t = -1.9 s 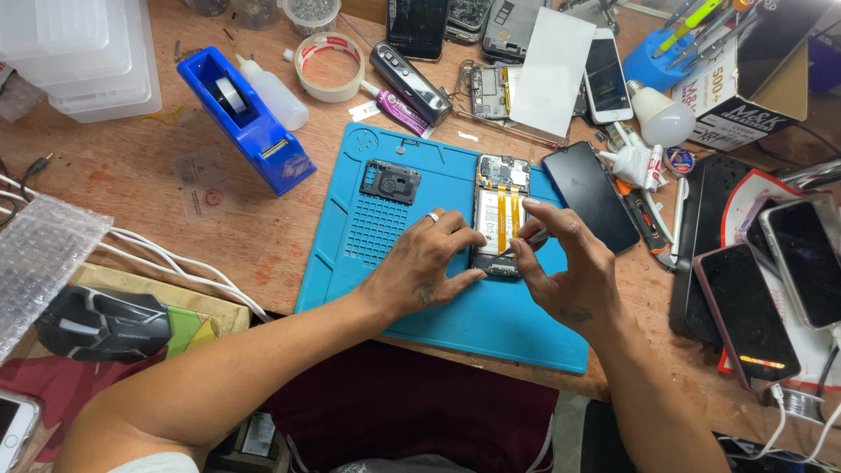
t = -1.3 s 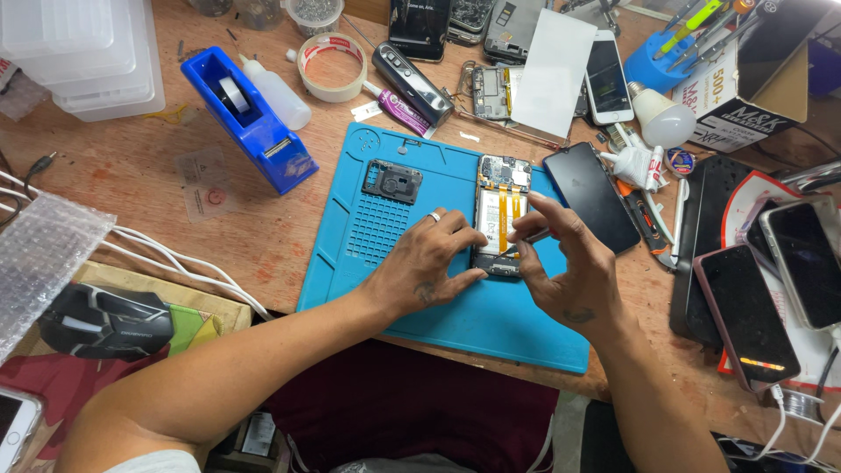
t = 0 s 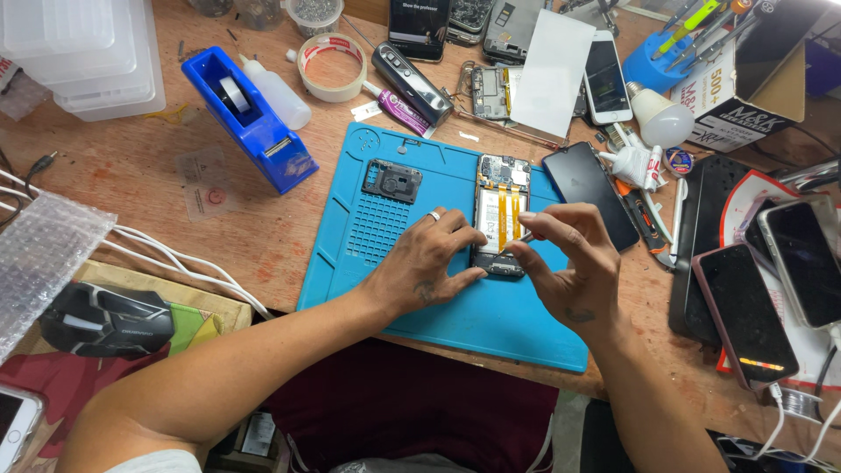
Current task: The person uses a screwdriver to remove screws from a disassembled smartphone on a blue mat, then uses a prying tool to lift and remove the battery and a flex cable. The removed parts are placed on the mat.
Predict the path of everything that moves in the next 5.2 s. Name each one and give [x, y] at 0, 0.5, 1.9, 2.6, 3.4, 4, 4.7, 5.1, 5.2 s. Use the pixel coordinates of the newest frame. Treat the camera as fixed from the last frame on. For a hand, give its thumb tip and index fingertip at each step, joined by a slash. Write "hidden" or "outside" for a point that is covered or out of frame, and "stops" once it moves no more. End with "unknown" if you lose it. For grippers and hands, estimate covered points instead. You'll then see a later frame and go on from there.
red-capped precision screwdriver: [528, 238] [526, 240] [540, 233] [541, 230] [539, 232] [511, 249] [503, 263] stops
left hand: [483, 278]/[480, 244] [483, 278]/[479, 244] [497, 264]/[487, 260] [398, 152]/[398, 152] [435, 197]/[435, 189] [456, 255]/[465, 247] stops
right hand: [510, 250]/[527, 216] [515, 241]/[527, 207] [540, 233]/[564, 199] [546, 229]/[572, 199] [532, 234]/[556, 198] [498, 257]/[510, 226] [478, 272]/[490, 247] [486, 270]/[492, 244] [489, 262]/[493, 236]

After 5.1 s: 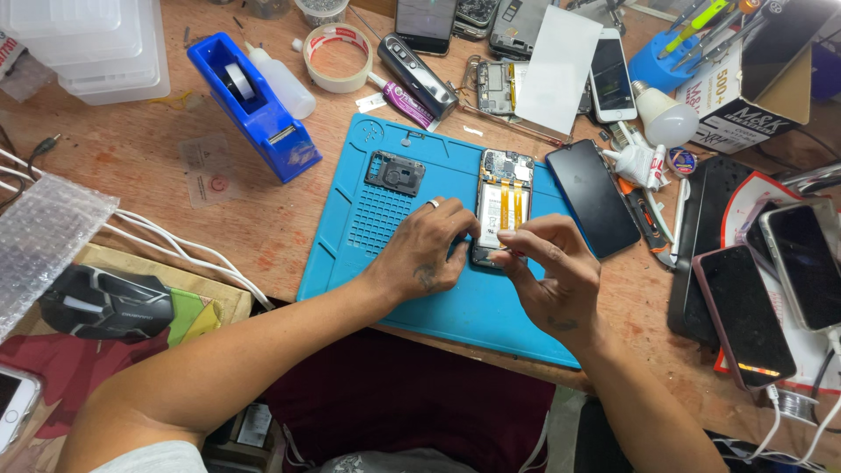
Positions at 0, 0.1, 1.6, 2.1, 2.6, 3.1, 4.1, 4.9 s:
left hand: [461, 247]/[469, 238] [462, 246]/[469, 239] [470, 202]/[474, 200] [464, 216]/[464, 212] [453, 217]/[463, 215] [458, 244]/[469, 231] [478, 267]/[473, 260] [478, 265]/[471, 259]
right hand: [492, 259]/[500, 233] [496, 252]/[501, 226] [493, 254]/[503, 227] [499, 252]/[507, 225] [491, 260]/[500, 232] [498, 253]/[508, 222] [496, 254]/[507, 217] [507, 250]/[512, 215]

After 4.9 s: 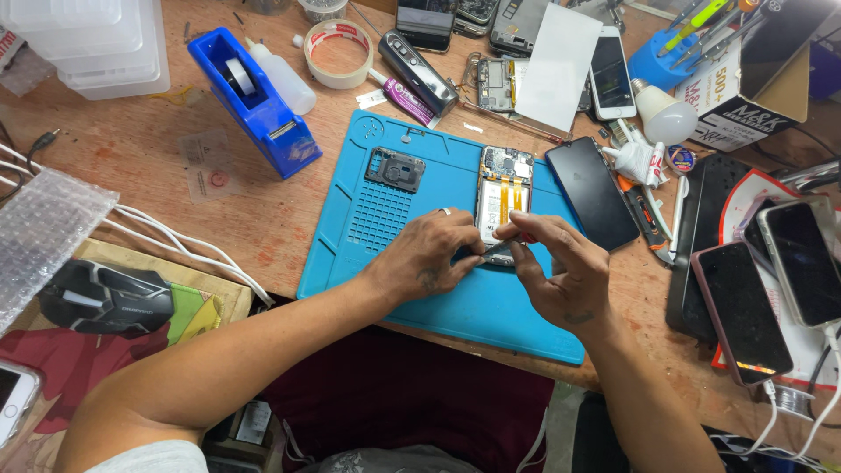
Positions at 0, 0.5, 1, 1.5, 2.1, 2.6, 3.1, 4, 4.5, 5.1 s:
red-capped precision screwdriver: [507, 243] [513, 241] [525, 236] stops
left hand: [478, 263]/[471, 256] [480, 263]/[472, 256] [480, 256]/[475, 253] [472, 260]/[472, 256] [470, 260]/[472, 251] [472, 259]/[471, 247] [475, 241]/[472, 234] [465, 253]/[467, 247] [467, 262]/[469, 246] [476, 246]/[469, 241]
right hand: [509, 247]/[514, 212] [520, 241]/[531, 204] [530, 235]/[546, 199] [530, 234]/[547, 200] [528, 234]/[542, 199] [525, 233]/[537, 202] [524, 236]/[537, 205] [523, 232]/[533, 201] [521, 232]/[531, 203] [509, 238]/[530, 193]

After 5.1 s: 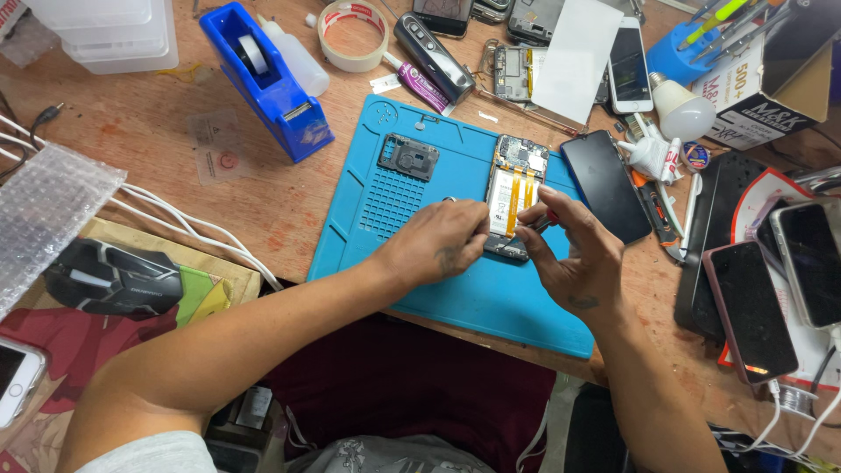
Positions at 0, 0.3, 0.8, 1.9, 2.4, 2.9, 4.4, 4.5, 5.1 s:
red-capped precision screwdriver: [536, 226] [534, 229] [524, 229] [512, 234] [512, 239] [515, 242] [548, 219] [549, 219] [542, 215]
left hand: [483, 240]/[476, 234] [470, 245]/[478, 234] [467, 252]/[478, 234] [473, 257]/[479, 237] [477, 253]/[475, 244] [469, 252]/[472, 241] [473, 248]/[474, 244] [473, 251]/[475, 247] [474, 259]/[476, 241]
right hand: [518, 233]/[543, 187] [513, 243]/[547, 199] [504, 239]/[533, 198] [504, 245]/[519, 211] [501, 251]/[517, 220] [498, 253]/[515, 217] [530, 225]/[558, 177] [530, 225]/[558, 178] [525, 221]/[546, 174]

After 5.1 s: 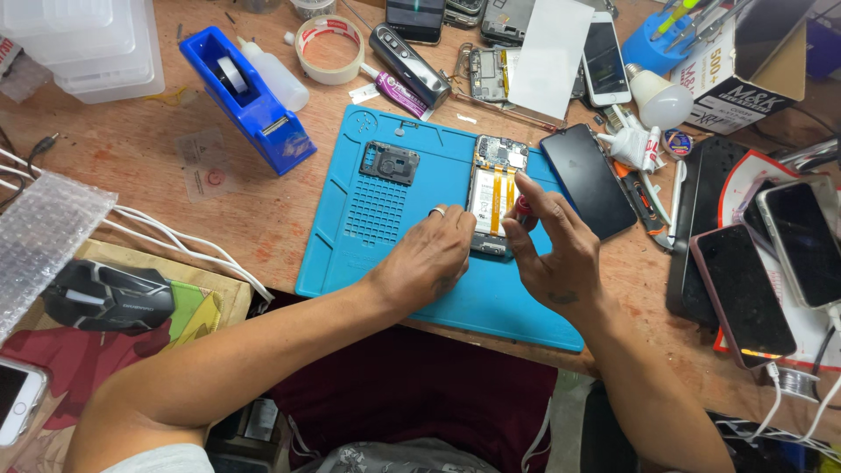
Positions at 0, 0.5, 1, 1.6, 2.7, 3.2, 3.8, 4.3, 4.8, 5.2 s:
red-capped precision screwdriver: [520, 212] [497, 245] [499, 247] [501, 248] [502, 246] [502, 247] [505, 245] [508, 240] [575, 204] [552, 217]
left hand: [461, 259]/[461, 242] [458, 257]/[463, 239] [448, 253]/[461, 241] [456, 252]/[458, 244] [455, 229]/[453, 224] [455, 224]/[457, 214] [406, 150]/[406, 152] [346, 124]/[351, 115] [477, 245]/[472, 218] [481, 260]/[478, 222]
right hand: [505, 218]/[520, 172] [483, 259]/[481, 238] [484, 257]/[479, 248] [481, 257]/[482, 248] [480, 256]/[479, 244] [480, 257]/[485, 246] [485, 256]/[485, 243] [490, 248]/[486, 233] [551, 191]/[540, 196] [525, 215]/[562, 174]

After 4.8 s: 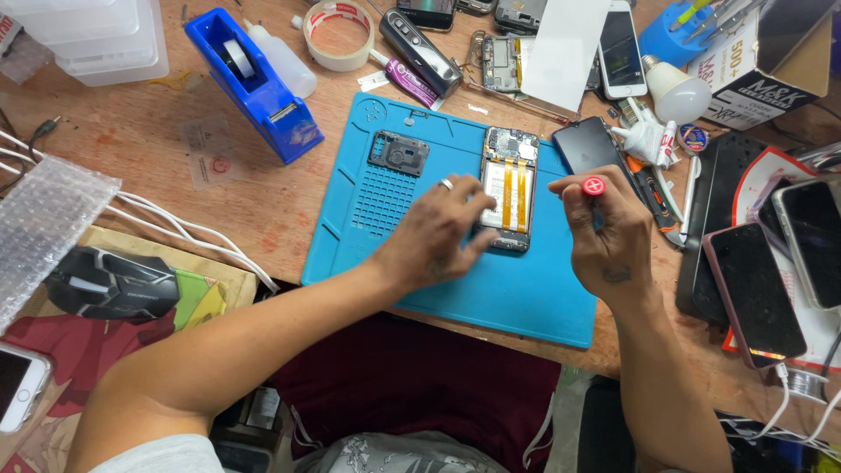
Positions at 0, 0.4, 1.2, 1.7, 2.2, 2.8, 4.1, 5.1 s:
red-capped precision screwdriver: [594, 197] [570, 210] [536, 223] [536, 227] [529, 228] [532, 226] [544, 216] [532, 223]
right hand: [570, 184]/[557, 189] [541, 207]/[582, 166] [513, 223]/[537, 186] [509, 227]/[532, 191] [498, 234]/[529, 196] [510, 235]/[531, 193] [518, 215]/[546, 177] [515, 234]/[536, 185]

